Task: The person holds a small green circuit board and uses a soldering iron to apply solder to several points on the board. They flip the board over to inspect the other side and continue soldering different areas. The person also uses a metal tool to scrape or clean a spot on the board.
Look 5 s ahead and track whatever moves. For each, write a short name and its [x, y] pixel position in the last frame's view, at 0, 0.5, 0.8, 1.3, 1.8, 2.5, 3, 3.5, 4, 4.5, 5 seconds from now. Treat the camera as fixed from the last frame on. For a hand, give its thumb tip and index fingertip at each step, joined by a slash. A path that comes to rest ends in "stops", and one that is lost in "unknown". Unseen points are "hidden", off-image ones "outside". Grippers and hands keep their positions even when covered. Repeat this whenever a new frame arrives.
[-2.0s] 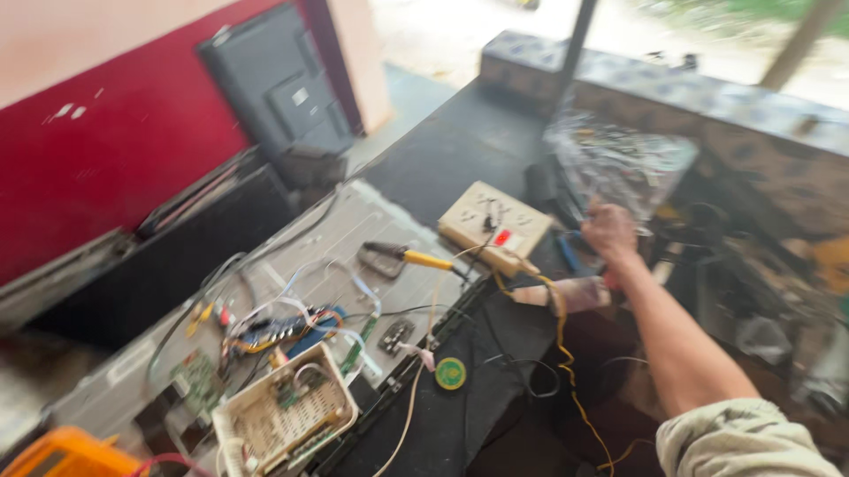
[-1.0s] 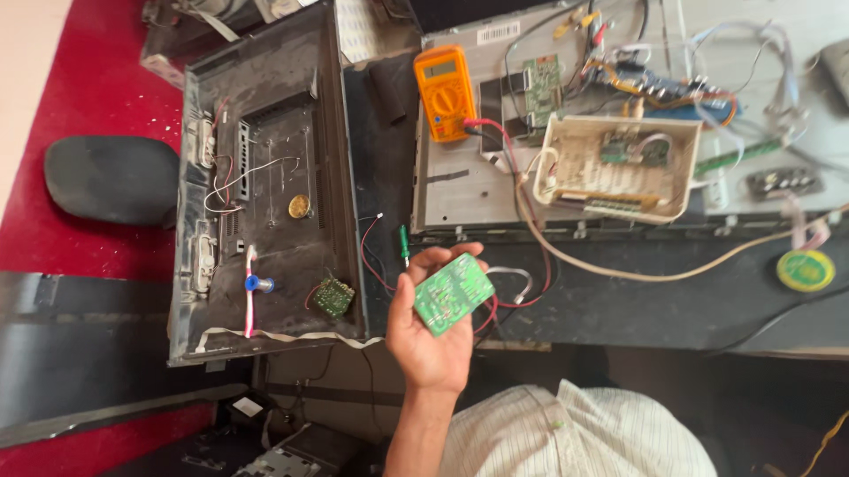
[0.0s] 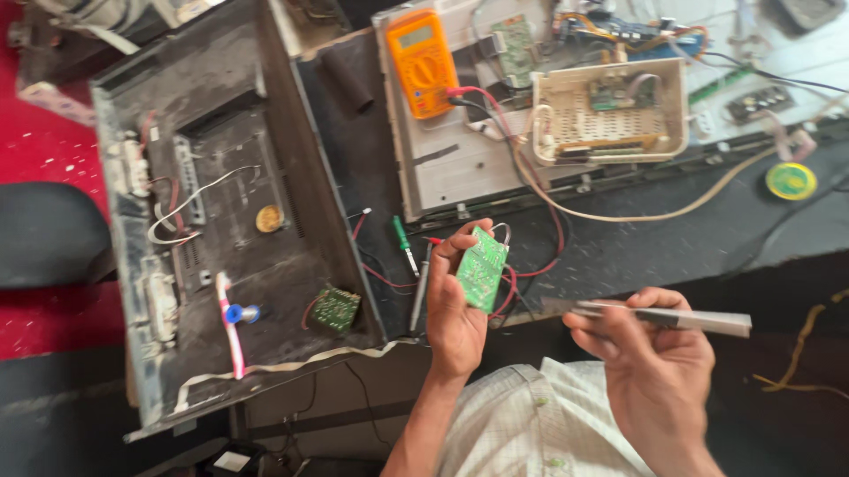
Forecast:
small green circuit board with white connector lead: [482, 270] [549, 261] [549, 265] [542, 267] stops
long flat metal scraping tool: [657, 317] [654, 324] [632, 317] [607, 327] [599, 328] [587, 334] [590, 336] [590, 334] [589, 333] [594, 329] [594, 324]
left hand: [451, 285]/[472, 242] [565, 297]/[533, 231] [563, 297]/[544, 235] [547, 297]/[537, 234] stops
right hand: [624, 312]/[633, 299] [607, 297]/[608, 286] [587, 288]/[590, 279] [568, 295]/[574, 286] [557, 295]/[565, 282] [555, 290]/[561, 289] [561, 291]/[568, 288] [555, 292]/[564, 294] stops

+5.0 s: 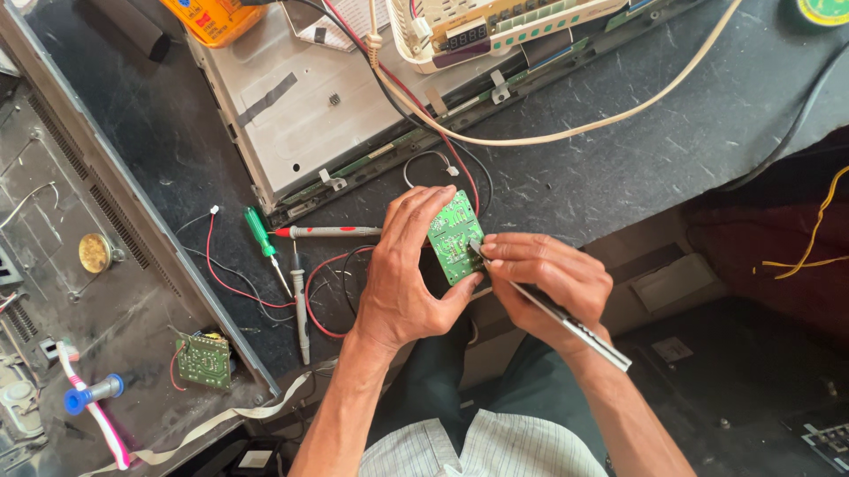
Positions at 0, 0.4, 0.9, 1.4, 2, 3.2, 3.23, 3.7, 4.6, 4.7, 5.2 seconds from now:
small green circuit board with white connector lead: [456, 237] [456, 237] [458, 238] [459, 240] [458, 239] [451, 245] [450, 245] [390, 262] [196, 275] [192, 281] [174, 298]
long flat metal scraping tool: [550, 307] [558, 306] [589, 299] [598, 291] [599, 283] [616, 243] [616, 241] [615, 235] [620, 231] stops
left hand: [474, 280]/[449, 189] [473, 279]/[451, 187] [475, 279]/[450, 187] [476, 280]/[450, 189] [476, 280]/[450, 189] [474, 286]/[443, 184] [474, 287]/[440, 182] [428, 321]/[345, 159] [125, 363]/[191, 207] [104, 343]/[232, 221] [80, 361]/[218, 236]
right hand: [487, 261]/[502, 266] [485, 260]/[504, 265] [509, 247]/[526, 255] [523, 244]/[534, 252] [521, 243]/[533, 249] [537, 215]/[549, 216] [537, 213]/[549, 214] [535, 213]/[545, 215] [538, 211]/[547, 211] stops

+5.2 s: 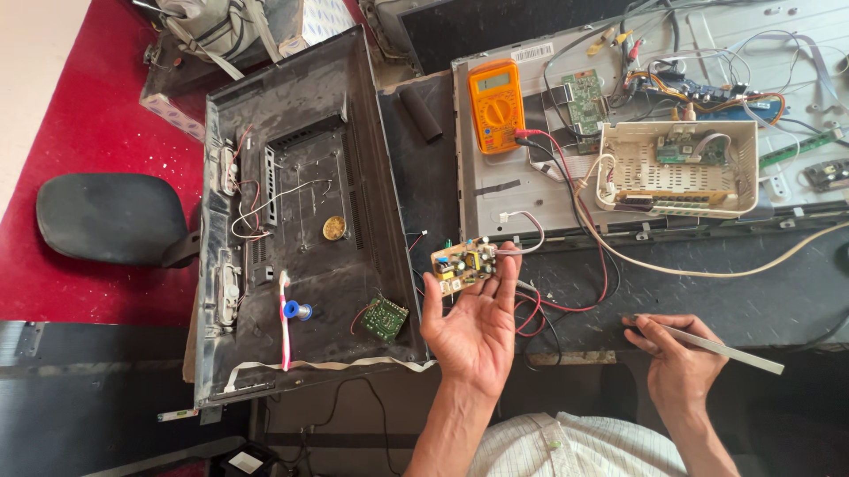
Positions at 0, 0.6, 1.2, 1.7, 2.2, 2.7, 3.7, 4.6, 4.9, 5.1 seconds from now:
small green circuit board with white connector lead: [464, 265] [456, 259] [447, 264] [443, 267] [441, 266] [439, 268] [486, 310] [482, 315] stops
left hand: [422, 274]/[489, 246] [413, 269]/[488, 241] [403, 274]/[480, 242] [398, 279]/[478, 245] [396, 277]/[479, 244] [393, 281]/[475, 246] [514, 353]/[463, 263] [508, 358]/[463, 266] stops

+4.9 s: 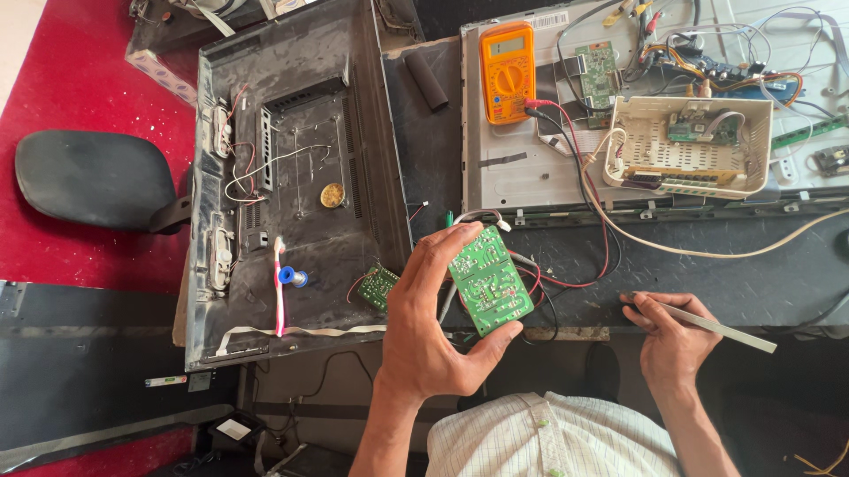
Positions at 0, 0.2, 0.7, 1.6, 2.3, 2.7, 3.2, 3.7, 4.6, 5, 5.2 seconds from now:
small green circuit board with white connector lead: [490, 280] [487, 281] [487, 281] [488, 283] [488, 284] [488, 285] [485, 291] [483, 299] [470, 302] [463, 304] [438, 290]
left hand: [513, 326]/[472, 227] [513, 326]/[472, 228] [509, 327]/[472, 230] [511, 329]/[474, 230] [510, 332]/[472, 230] [510, 335]/[472, 229] [508, 340]/[467, 238] [506, 351]/[468, 242] [487, 365]/[459, 233] [457, 365]/[458, 236] [379, 324]/[446, 222]

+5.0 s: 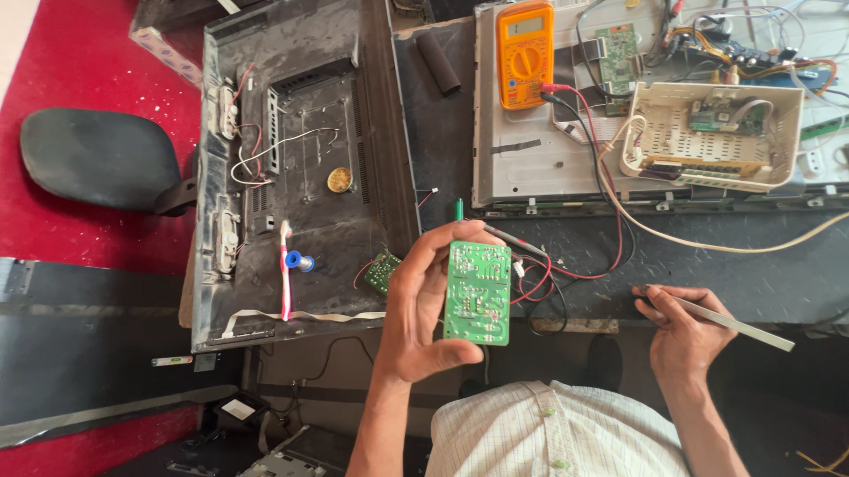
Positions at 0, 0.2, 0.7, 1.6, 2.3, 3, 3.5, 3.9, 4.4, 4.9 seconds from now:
small green circuit board with white connector lead: [478, 293] [452, 278] [432, 270] [426, 267] [423, 269] [421, 269] [421, 269] [420, 267] [423, 267] [424, 275]
left hand: [471, 356]/[473, 224] [392, 311]/[460, 208] [349, 264]/[454, 202] [347, 262]/[445, 199] [345, 265]/[443, 201] [341, 265]/[440, 201] [340, 266]/[440, 201] [341, 264]/[441, 199] [344, 265]/[443, 199] [341, 283]/[448, 205]

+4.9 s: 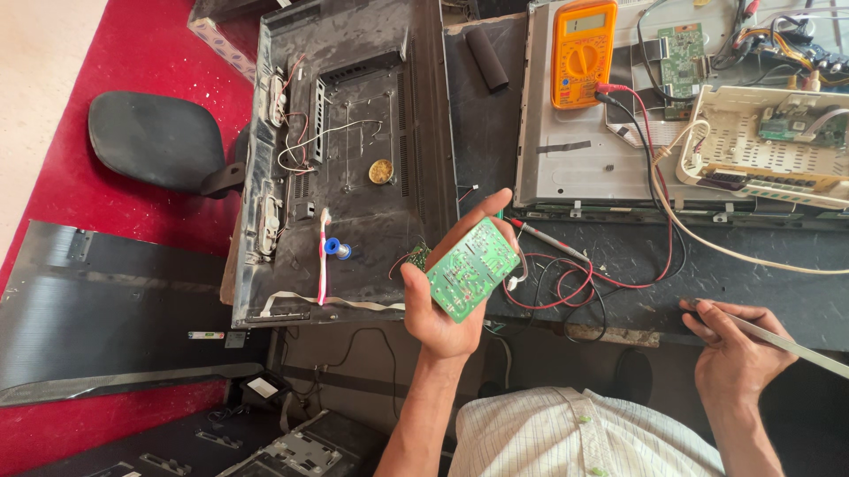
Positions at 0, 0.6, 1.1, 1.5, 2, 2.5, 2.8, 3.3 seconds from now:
small green circuit board with white connector lead: [472, 269] [483, 265] [490, 266] [496, 270] stops
left hand: [393, 269]/[499, 200] [410, 234]/[521, 210] [426, 224]/[532, 217] [436, 222]/[534, 227] stops

